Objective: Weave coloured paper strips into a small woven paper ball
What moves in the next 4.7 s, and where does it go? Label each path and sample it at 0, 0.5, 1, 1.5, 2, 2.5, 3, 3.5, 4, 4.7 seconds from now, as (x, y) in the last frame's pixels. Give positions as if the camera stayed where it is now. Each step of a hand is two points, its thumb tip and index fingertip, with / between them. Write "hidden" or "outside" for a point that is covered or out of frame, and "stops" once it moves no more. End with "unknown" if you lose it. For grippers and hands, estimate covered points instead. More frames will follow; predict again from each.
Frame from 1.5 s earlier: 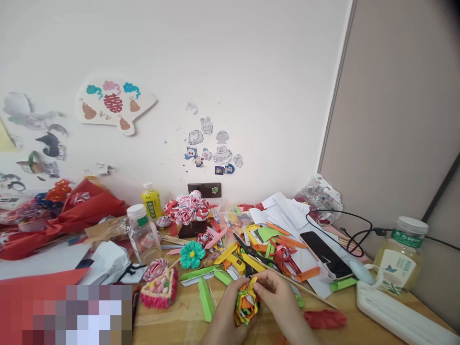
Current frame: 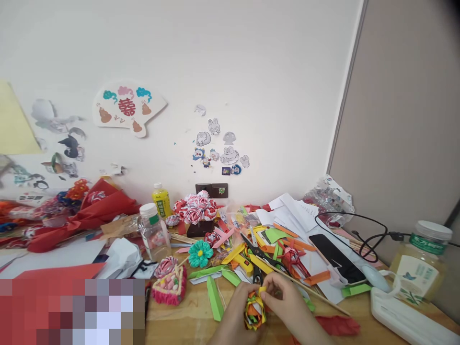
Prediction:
multicoloured woven paper ball: (254, 312) (255, 314) (255, 313) (255, 311) (254, 309) (254, 311) (254, 310) (251, 305) (254, 305) (248, 300)
left hand: (255, 325)/(265, 294) (256, 326)/(266, 297) (254, 327)/(264, 297) (255, 324)/(261, 297) (255, 324)/(260, 296) (256, 322)/(262, 297) (257, 319)/(265, 299) (254, 317)/(260, 289) (258, 330)/(255, 281) (257, 313)/(253, 284)
right hand: (264, 294)/(263, 294) (265, 297)/(264, 297) (264, 296)/(264, 298) (267, 294)/(262, 302) (269, 300)/(261, 299) (267, 302)/(260, 297) (266, 298)/(259, 293) (265, 298)/(254, 292) (267, 291)/(259, 293) (259, 288)/(258, 283)

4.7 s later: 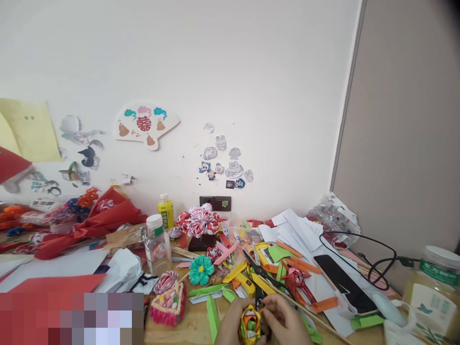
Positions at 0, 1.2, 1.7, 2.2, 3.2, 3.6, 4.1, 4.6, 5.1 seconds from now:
multicoloured woven paper ball: (250, 325) (255, 330) (256, 334) (257, 338) (257, 340) (255, 340) (256, 339) (254, 333) (254, 332)
left hand: (260, 341)/(256, 307) outside/(261, 308) outside/(264, 314) outside/(266, 320) outside/(267, 327) outside/(267, 325) outside/(269, 322) outside/(263, 317) outside/(263, 312)
right hand: (262, 312)/(261, 306) (262, 305)/(268, 316) (260, 309)/(266, 319) (265, 317)/(269, 321) (270, 320)/(266, 327) (272, 324)/(259, 312) (274, 326)/(260, 312) (269, 322)/(266, 328) (271, 322)/(264, 331)

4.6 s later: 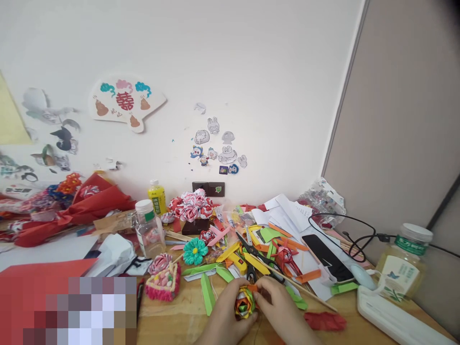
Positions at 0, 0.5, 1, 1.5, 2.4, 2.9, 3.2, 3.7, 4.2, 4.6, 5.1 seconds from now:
multicoloured woven paper ball: (244, 303) (244, 302) (244, 297) (240, 298) (248, 301) (249, 306) (254, 310) (252, 323) (254, 308) (246, 302) (245, 303)
left hand: (249, 315)/(253, 289) (250, 313)/(253, 285) (250, 313)/(248, 275) (246, 308)/(249, 283) (245, 322)/(249, 276) (253, 324)/(258, 288) (251, 296)/(252, 287) (256, 297)/(248, 300) (259, 323)/(256, 289) (247, 317)/(253, 283) (243, 316)/(253, 286)
right hand: (259, 293)/(256, 299) (260, 293)/(254, 300) (260, 293)/(247, 289) (252, 289)/(245, 281) (255, 278)/(252, 280) (253, 280)/(249, 278) (252, 286)/(249, 286) (252, 295)/(250, 295) (255, 287)/(257, 287) (249, 286)/(251, 288) (252, 286)/(249, 293)

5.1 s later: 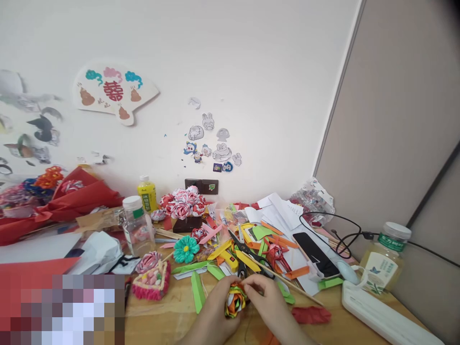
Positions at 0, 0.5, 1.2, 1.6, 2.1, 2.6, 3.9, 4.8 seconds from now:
multicoloured woven paper ball: (235, 300) (231, 293) (231, 288) (229, 291) (229, 298) (227, 296) (230, 292) (230, 293)
thin wooden stick: (292, 286) (292, 286) (292, 286) (292, 286) (292, 286) (292, 285) (274, 309) (288, 304)
left hand: (233, 313)/(244, 283) (233, 304)/(238, 278) (242, 306)/(235, 267) (243, 303)/(237, 277) (244, 307)/(238, 291) (240, 301)/(237, 289) (238, 301)/(236, 272) (236, 301)/(238, 277)
right hand: (243, 283)/(239, 290) (244, 287)/(238, 289) (248, 289)/(235, 276) (241, 292)/(234, 279) (245, 299)/(239, 291) (247, 281)/(241, 278) (242, 287)/(243, 288) (245, 285)/(241, 286)

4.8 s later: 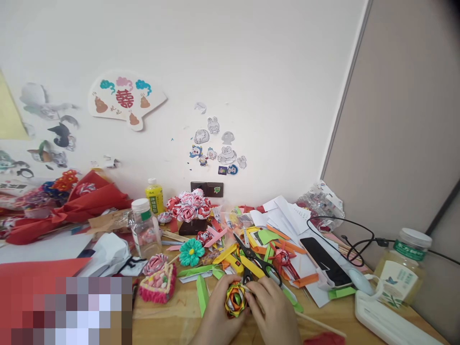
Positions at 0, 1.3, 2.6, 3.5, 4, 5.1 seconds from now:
thin wooden stick: (296, 313) (284, 318) (298, 327) (297, 324) (296, 321) (296, 302)
right hand: (250, 291)/(246, 292) (253, 293)/(247, 284) (253, 290)/(250, 287) (254, 296)/(246, 289) (256, 305)/(242, 288) (264, 290)/(255, 291)

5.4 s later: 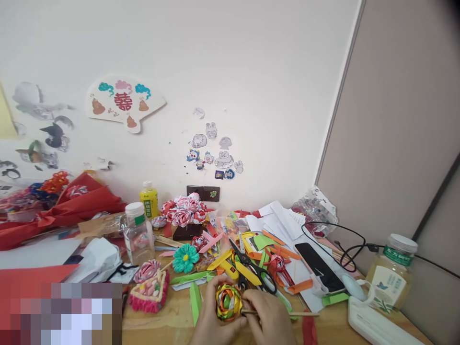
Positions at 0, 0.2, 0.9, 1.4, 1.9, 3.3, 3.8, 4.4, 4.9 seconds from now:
thin wooden stick: (284, 313) (286, 308) (291, 327) (286, 334) (288, 332) (266, 316) (250, 306) stops
left hand: (242, 317)/(229, 280) (236, 312)/(232, 281) (235, 317)/(235, 286) (238, 318)/(239, 287) (239, 320)/(239, 289) stops
right hand: (253, 306)/(243, 304) (254, 296)/(250, 282) (249, 301)/(242, 294) (252, 298)/(244, 298) (252, 304)/(244, 303) (251, 302)/(245, 294) (251, 304)/(244, 297) stops

